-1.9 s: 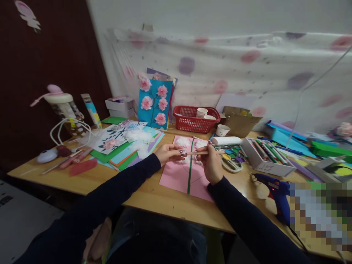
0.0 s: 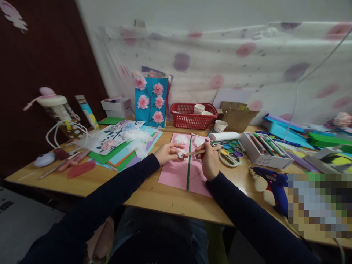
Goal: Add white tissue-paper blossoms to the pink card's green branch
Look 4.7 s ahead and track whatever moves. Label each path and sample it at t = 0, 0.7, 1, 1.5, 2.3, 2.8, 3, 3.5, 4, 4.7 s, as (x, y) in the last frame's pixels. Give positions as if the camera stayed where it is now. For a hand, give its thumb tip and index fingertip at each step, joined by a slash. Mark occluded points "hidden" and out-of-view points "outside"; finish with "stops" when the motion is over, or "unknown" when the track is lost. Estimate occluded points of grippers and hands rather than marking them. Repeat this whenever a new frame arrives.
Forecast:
rose-gold tweezers: (202, 151) (202, 149) (194, 154) (195, 153) (193, 155) (192, 153) (197, 152) stops
left hand: (184, 158)/(182, 149) (181, 154)/(179, 145) (178, 154)/(176, 141) (179, 160)/(180, 147) (176, 158)/(182, 148) (171, 158)/(182, 147) (170, 157)/(182, 147) (137, 131)/(138, 129) (140, 150)/(140, 148) (141, 145)/(140, 145)
right hand: (206, 141)/(198, 151) (210, 138)/(199, 149) (195, 144)/(189, 155) (197, 142)/(190, 154) (191, 146)/(186, 157) (191, 143)/(186, 155) (199, 142)/(190, 154) (206, 141)/(197, 154) (203, 142)/(196, 154) (202, 142)/(195, 155)

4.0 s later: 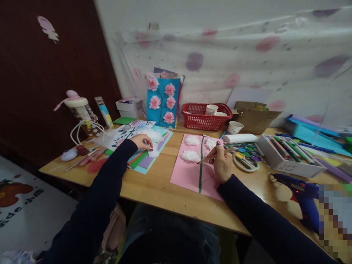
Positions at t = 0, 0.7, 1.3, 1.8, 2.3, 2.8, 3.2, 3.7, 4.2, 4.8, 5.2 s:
rose-gold tweezers: (212, 156) (213, 156) (207, 156) (205, 156) (201, 160) (196, 159) (197, 154) (209, 155) (210, 155) (210, 156) (207, 156)
small white tissue piece: (153, 150) (154, 147) (174, 154) (186, 156) (189, 157) (187, 157) hidden hidden hidden hidden hidden
small white tissue piece: hidden hidden hidden hidden hidden hidden hidden hidden (153, 152) (154, 148) (160, 139)
left hand: (152, 150)/(151, 147) (153, 145)/(152, 145) (175, 153)/(173, 145) (183, 160)/(186, 152) (183, 158)/(188, 152) (182, 167)/(185, 148) (183, 167)/(185, 146) (167, 140)/(167, 135) (153, 148)/(152, 146) (155, 148)/(153, 147) (162, 139)/(157, 137)
right hand: (218, 144)/(209, 157) (217, 144)/(208, 157) (207, 146)/(200, 157) (204, 146)/(198, 156) (197, 152)/(192, 161) (191, 153)/(190, 162) (192, 146)/(191, 157) (211, 144)/(203, 156) (212, 144)/(204, 156) (210, 145)/(203, 156) (207, 146)/(201, 158)

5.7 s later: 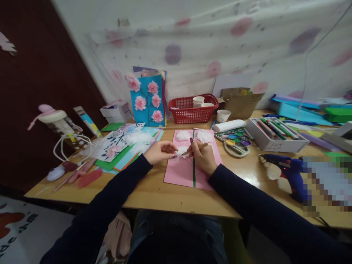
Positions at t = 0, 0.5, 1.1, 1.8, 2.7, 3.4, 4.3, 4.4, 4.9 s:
small white tissue piece: hidden hidden hidden hidden (144, 155) (179, 158) (183, 155) hidden hidden
left hand: (176, 158)/(176, 152) (179, 155)/(180, 152) (176, 156)/(180, 152) (175, 168)/(175, 148) (143, 155)/(143, 155) (176, 159)/(177, 158) (178, 161)/(179, 148) (177, 167)/(176, 145) (176, 170)/(174, 147)
right hand: (191, 141)/(189, 152) (189, 144)/(187, 156) (185, 148)/(184, 156) (185, 144)/(184, 154) (196, 139)/(193, 152) (194, 139)/(191, 153) (191, 143)/(188, 154) (190, 144)/(188, 155) (183, 148)/(184, 157)

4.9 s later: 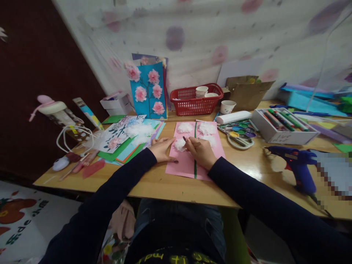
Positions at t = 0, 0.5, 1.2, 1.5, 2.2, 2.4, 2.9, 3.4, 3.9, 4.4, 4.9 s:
rose-gold tweezers: (192, 145) (204, 139) (203, 140) (202, 141) (202, 141) (203, 141) (202, 141) (204, 140) (199, 139) (201, 140) (194, 142)
small white tissue piece: hidden (147, 148) (147, 148) (147, 148) (143, 146) (141, 144) (143, 147) (156, 141) (187, 148) (190, 146) (185, 146)
left hand: (177, 162)/(176, 139) (144, 132)/(147, 130) (144, 142)/(140, 143) (142, 139)/(139, 135) (142, 146)/(138, 145) (140, 145)/(135, 142) (142, 149)/(141, 149) (154, 144)/(150, 138) (187, 155)/(186, 148) (185, 149)/(185, 145) (180, 161)/(176, 136)
right hand: (185, 140)/(186, 148) (204, 127)/(199, 141) (202, 128)/(197, 143) (201, 129)/(197, 143) (201, 129)/(196, 143) (201, 129)/(197, 143) (201, 130)/(196, 143) (204, 129)/(198, 143) (198, 129)/(193, 141) (199, 130)/(195, 144) (190, 137)/(189, 144)

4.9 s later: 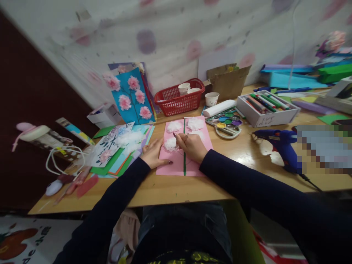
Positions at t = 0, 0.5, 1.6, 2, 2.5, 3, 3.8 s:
small white tissue piece: hidden hidden (137, 146) (149, 151) (159, 156) (174, 148) hidden
left hand: (172, 162)/(165, 138) (172, 163)/(165, 140) (137, 151)/(138, 143) (149, 153)/(151, 146) (161, 156)/(160, 149) (173, 149)/(173, 148) (171, 156)/(167, 139)
right hand: (175, 136)/(177, 144) (181, 130)/(180, 142) (182, 129)/(182, 144) (179, 130)/(180, 145) (178, 130)/(179, 142) (181, 128)/(181, 140) (175, 139)/(178, 147)

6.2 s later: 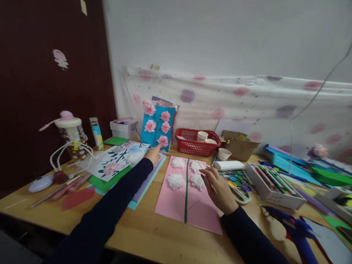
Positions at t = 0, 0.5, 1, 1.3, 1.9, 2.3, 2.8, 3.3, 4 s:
rose-gold tweezers: (210, 176) (210, 175) (210, 176) (216, 175) (207, 179) (206, 179) (201, 185) stops
small white tissue piece: hidden hidden hidden (176, 155) (176, 172) (175, 176) (181, 186) (182, 189) (187, 188)
right hand: (205, 177)/(199, 172) (203, 179)/(198, 175) (205, 177)/(199, 175) (212, 170)/(206, 173) (209, 171)/(203, 178) (208, 172)/(203, 178) (203, 175)/(197, 184) stops

